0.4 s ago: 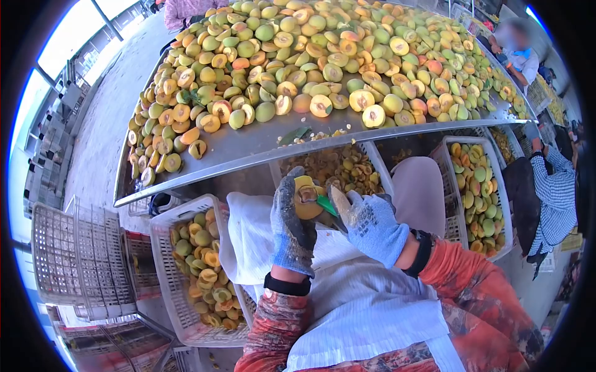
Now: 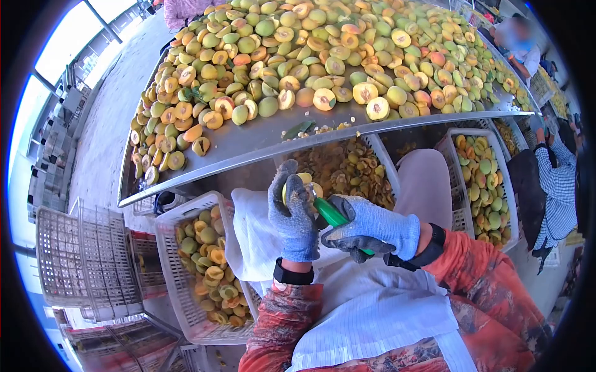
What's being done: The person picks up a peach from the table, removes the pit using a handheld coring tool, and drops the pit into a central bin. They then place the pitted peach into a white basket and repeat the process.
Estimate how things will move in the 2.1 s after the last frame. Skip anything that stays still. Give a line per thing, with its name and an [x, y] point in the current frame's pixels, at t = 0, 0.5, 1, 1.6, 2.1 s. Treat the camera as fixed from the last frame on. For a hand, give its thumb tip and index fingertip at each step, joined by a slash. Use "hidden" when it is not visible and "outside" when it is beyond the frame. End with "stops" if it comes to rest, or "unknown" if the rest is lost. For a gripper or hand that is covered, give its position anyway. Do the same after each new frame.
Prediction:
yellow peach half: [302, 191] [310, 189] [324, 181] [345, 158] [305, 152]
green-handled coring tool: [331, 215] [333, 210] [347, 200] [366, 176] [370, 166]
left hand: [296, 180]/[289, 166] [297, 177]/[299, 169] [311, 164]/[315, 158] [318, 136]/[335, 140] [300, 148]/[301, 138]
right hand: [326, 238]/[325, 227] [330, 233]/[323, 221] [353, 222]/[333, 217] [370, 188]/[352, 186] [372, 171]/[370, 154]

